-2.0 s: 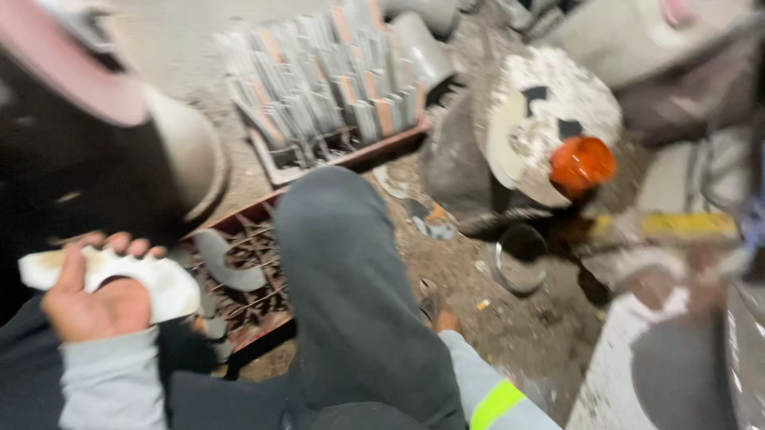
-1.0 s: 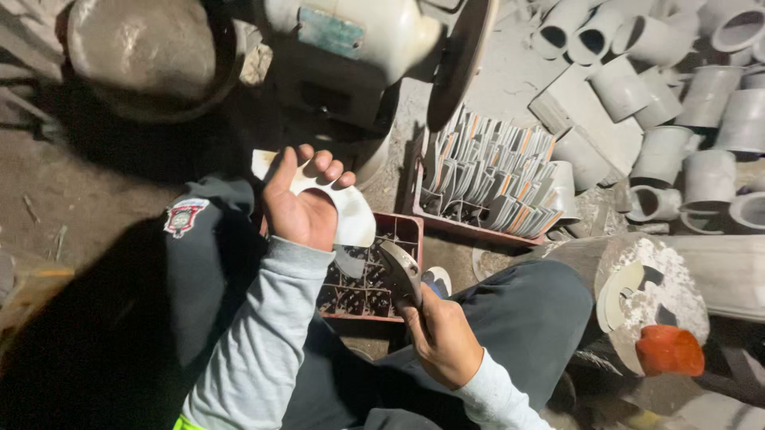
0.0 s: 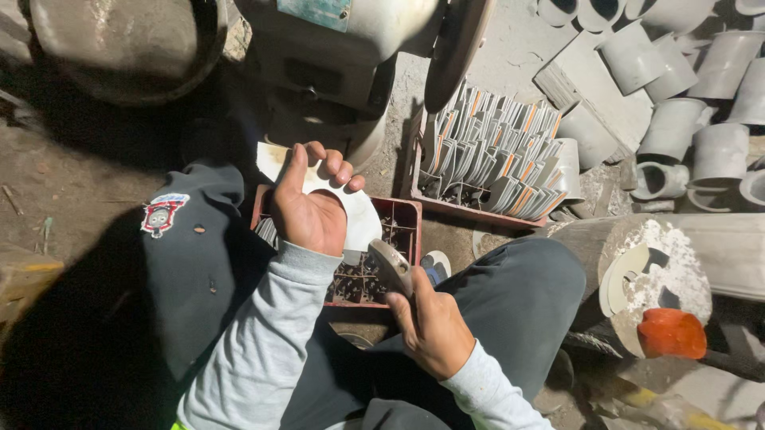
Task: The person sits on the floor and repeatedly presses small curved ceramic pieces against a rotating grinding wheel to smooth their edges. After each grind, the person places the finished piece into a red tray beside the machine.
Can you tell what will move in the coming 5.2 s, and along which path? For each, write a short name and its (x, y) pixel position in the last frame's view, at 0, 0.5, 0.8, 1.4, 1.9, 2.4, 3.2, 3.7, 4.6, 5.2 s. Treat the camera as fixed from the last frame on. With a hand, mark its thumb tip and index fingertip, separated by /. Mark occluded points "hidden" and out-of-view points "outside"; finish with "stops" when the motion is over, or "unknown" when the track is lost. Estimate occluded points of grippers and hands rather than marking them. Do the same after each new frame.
white curved piece with brown stain: (331, 183) (332, 189) (330, 188) (341, 199) (349, 210) (325, 173) (443, 188) (450, 148) (421, 154) (433, 137)
curved metal template: (392, 266) (394, 264) (393, 267) (387, 276) (383, 275) (569, 267) hidden hidden hidden hidden
left hand: (294, 146)/(316, 156) (293, 152)/(312, 160) (295, 149)/(316, 161) (321, 163)/(345, 178) (341, 179)/(359, 192) (279, 149)/(310, 147) (418, 209)/(411, 192) (449, 197)/(437, 163) (412, 208)/(396, 161) (431, 164)/(439, 149)
right hand: (394, 297)/(408, 288) (394, 291)/(389, 262) (398, 296)/(411, 259) (388, 297)/(402, 284) (390, 300)/(399, 287) (569, 306)/(568, 281) (611, 228)/(613, 212) (484, 127)/(468, 123) (457, 165)/(446, 138) (450, 124)/(447, 90)

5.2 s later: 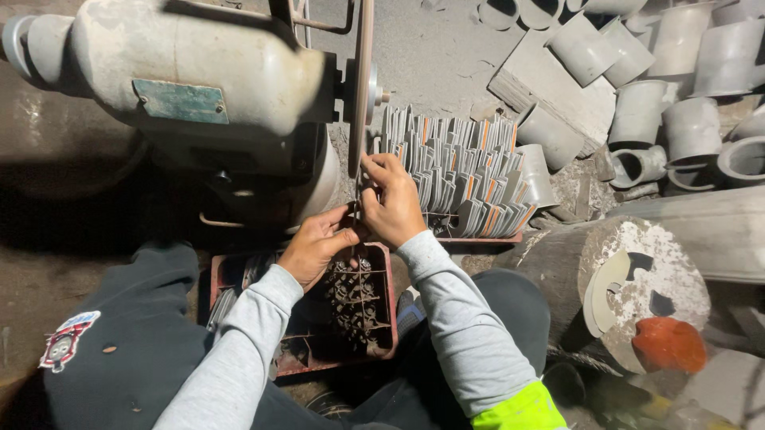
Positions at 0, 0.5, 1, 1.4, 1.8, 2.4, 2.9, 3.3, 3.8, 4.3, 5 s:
white curved piece with brown stain: (357, 203) (360, 205) (371, 235) (380, 203) (354, 184) (377, 227) (355, 180) (369, 206) (379, 214) (353, 206) (367, 236)
left hand: (359, 234)/(370, 211) (362, 263)/(348, 217) (330, 266)/(347, 219) (372, 275)/(353, 226) (361, 225)/(366, 207) (355, 287)/(353, 249) (360, 238)/(369, 213) (354, 273)/(354, 231) (365, 279)/(362, 238) (358, 270)/(365, 245) (342, 292)/(338, 252)
right hand: (372, 188)/(362, 153) (385, 216)/(372, 190) (395, 224)/(377, 221) (383, 231)/(395, 223) (379, 190)/(366, 149) (397, 239)/(377, 209) (378, 188)/(365, 150) (384, 224)/(367, 195) (400, 237)/(379, 199) (379, 223)/(368, 175) (381, 249)/(381, 258)

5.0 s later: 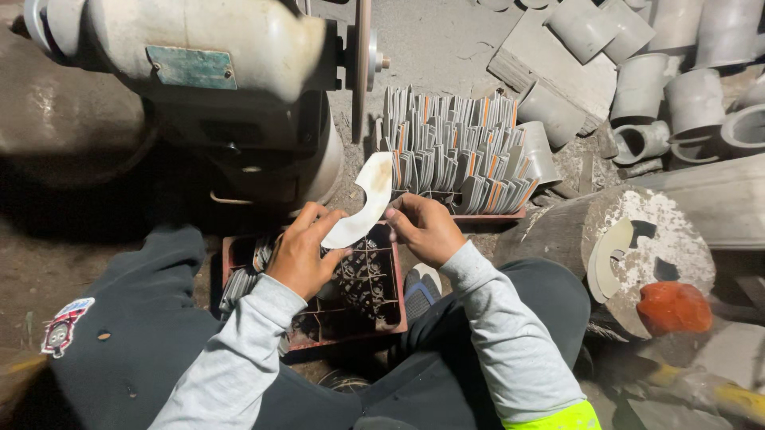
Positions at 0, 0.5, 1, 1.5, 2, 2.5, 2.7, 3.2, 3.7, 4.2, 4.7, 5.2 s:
white curved piece with brown stain: (372, 208) (358, 243) (377, 194) (360, 157) (364, 232) (371, 272) stops
gray curved piece: hidden hidden hidden hidden hidden hidden hidden (352, 233) (377, 167) (362, 153) (370, 164) (363, 166)
left hand: (349, 252)/(345, 214) (330, 254)/(367, 229) (387, 253)/(359, 198) (371, 203)/(370, 165) (322, 262)/(345, 206) (314, 251)/(302, 202) (307, 249)/(294, 201) (318, 239)/(306, 205) (372, 229)/(378, 220) (369, 209)/(372, 190) (367, 225)/(366, 195) (367, 228)/(371, 208)
right hand: (386, 211)/(386, 221) (375, 260)/(389, 250) (377, 196)/(387, 194) (382, 161)/(367, 129) (380, 230)/(374, 231) (378, 260)/(385, 251) (331, 285)/(328, 271) (362, 242)/(350, 218) (394, 158)/(395, 126) (385, 152)/(369, 118) (388, 165)/(376, 137) (388, 174)/(370, 139)

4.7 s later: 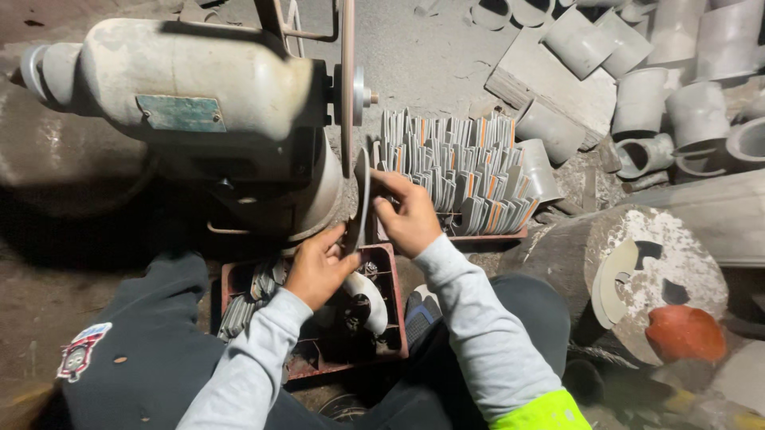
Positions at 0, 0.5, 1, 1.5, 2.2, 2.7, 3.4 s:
gray curved piece: (362, 198) (356, 200) (356, 193) (353, 182) (355, 179) (353, 195) (370, 224)
left hand: (361, 259)/(359, 227) (362, 260)/(365, 240) (362, 251)/(365, 228) (358, 228)/(363, 217) (360, 218)/(363, 207) (357, 244)/(363, 231) (368, 281)/(355, 205)
right hand: (380, 199)/(367, 172) (379, 209)/(360, 175) (375, 204)/(361, 168) (371, 183)/(359, 144) (372, 182)/(361, 143) (369, 206)/(359, 160) (393, 217)/(387, 194)

